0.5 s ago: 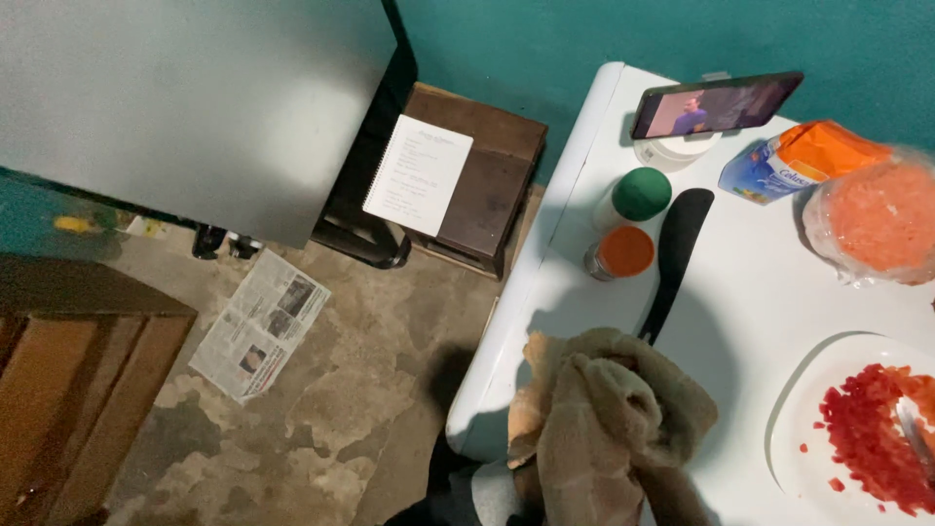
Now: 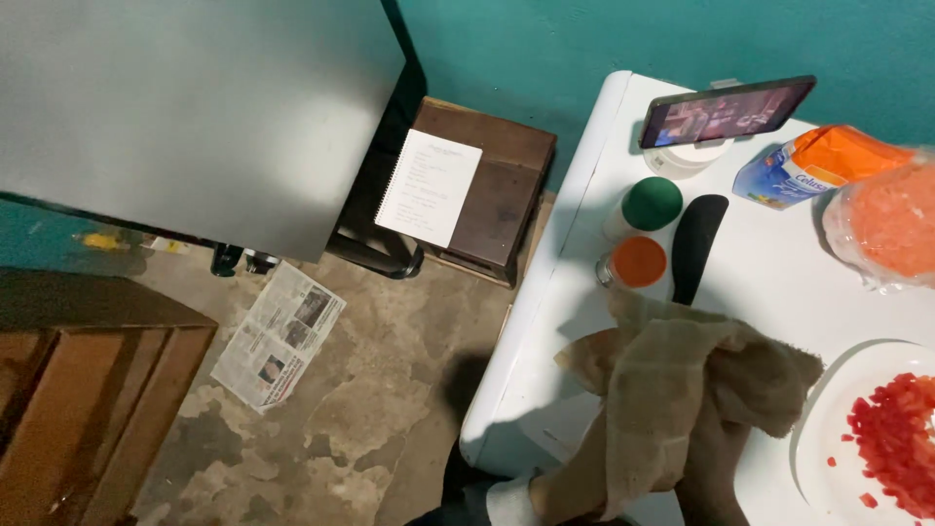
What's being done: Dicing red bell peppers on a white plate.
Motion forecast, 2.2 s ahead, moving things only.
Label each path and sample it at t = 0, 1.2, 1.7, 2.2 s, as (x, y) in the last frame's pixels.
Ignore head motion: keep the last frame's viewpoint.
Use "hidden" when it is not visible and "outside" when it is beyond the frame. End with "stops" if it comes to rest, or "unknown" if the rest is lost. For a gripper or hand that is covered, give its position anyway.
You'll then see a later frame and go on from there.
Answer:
beige towel: (679, 387) hidden hidden (732, 423)

